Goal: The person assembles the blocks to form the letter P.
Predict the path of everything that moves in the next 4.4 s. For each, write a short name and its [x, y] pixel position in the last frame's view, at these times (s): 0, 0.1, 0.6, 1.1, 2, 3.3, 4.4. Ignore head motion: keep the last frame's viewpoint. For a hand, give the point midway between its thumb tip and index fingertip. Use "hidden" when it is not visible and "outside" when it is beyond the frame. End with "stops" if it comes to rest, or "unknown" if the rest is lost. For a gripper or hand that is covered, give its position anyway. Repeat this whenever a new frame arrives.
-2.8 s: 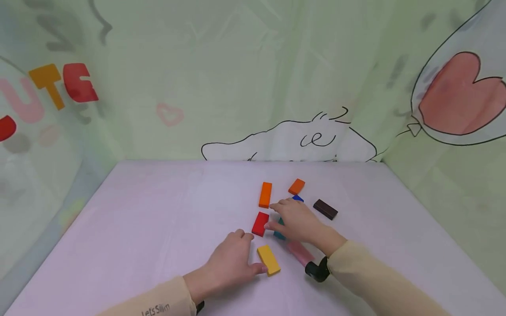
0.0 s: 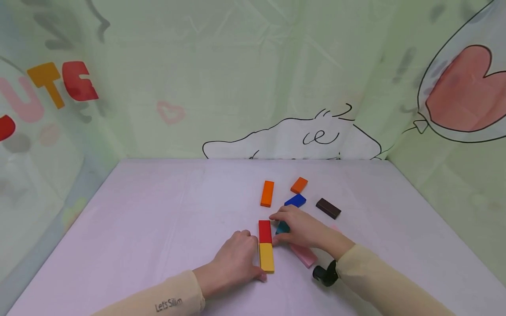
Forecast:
long golden yellow block: [266, 258] [267, 258] [267, 258] [266, 257] [267, 257] [267, 257] [231, 264]
red block: [265, 232] [265, 232] [265, 232] [265, 231] [266, 231] [264, 231] [232, 237]
left hand: [273, 264] [273, 259] [274, 250] [275, 258] [275, 262] [276, 252] [242, 258]
right hand: [282, 231] [282, 232] [281, 232] [282, 232] [282, 232] [282, 232] [249, 238]

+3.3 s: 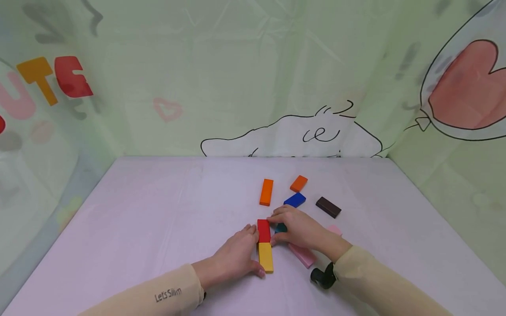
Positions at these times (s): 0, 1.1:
long golden yellow block: [266, 257] [229, 265]
red block: [263, 231] [231, 237]
left hand: [275, 252] [240, 258]
right hand: [281, 231] [248, 237]

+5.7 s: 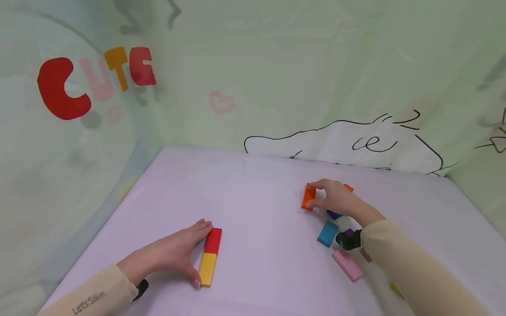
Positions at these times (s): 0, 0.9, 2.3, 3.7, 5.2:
long orange block: [308, 197] [308, 197] [238, 206] [218, 212] [218, 213]
right hand: [319, 195] [324, 196] [253, 205] [233, 211] [234, 213]

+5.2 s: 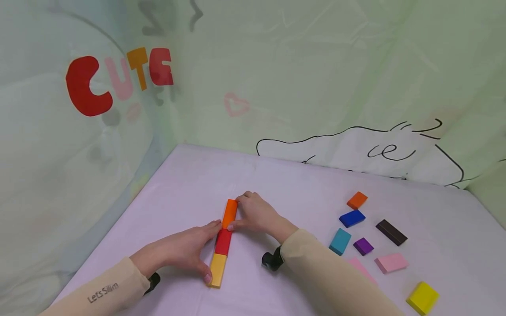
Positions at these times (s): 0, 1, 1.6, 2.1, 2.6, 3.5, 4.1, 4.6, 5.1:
dark blue block: [352, 218] [352, 218] [352, 218] [352, 218] [352, 218] [352, 217] [338, 213] [311, 206] [284, 197]
left hand: [233, 249] [239, 232] stops
right hand: [245, 215] [244, 215] [243, 216] [261, 207] [352, 206] [369, 225] [354, 219] [325, 208] [299, 200]

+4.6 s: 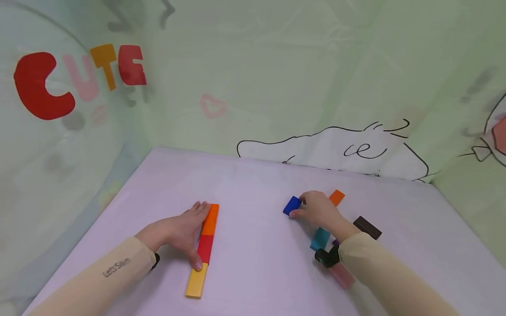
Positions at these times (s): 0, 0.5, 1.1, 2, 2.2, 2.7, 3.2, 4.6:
dark blue block: [293, 206] [266, 199] [240, 195] [219, 193] [215, 194] stops
left hand: [220, 235] [221, 233] [220, 233] [221, 233] [221, 233] [221, 233] [221, 233] [222, 211]
right hand: [307, 208] [280, 201] [256, 195] [234, 192] [231, 192] [229, 194] stops

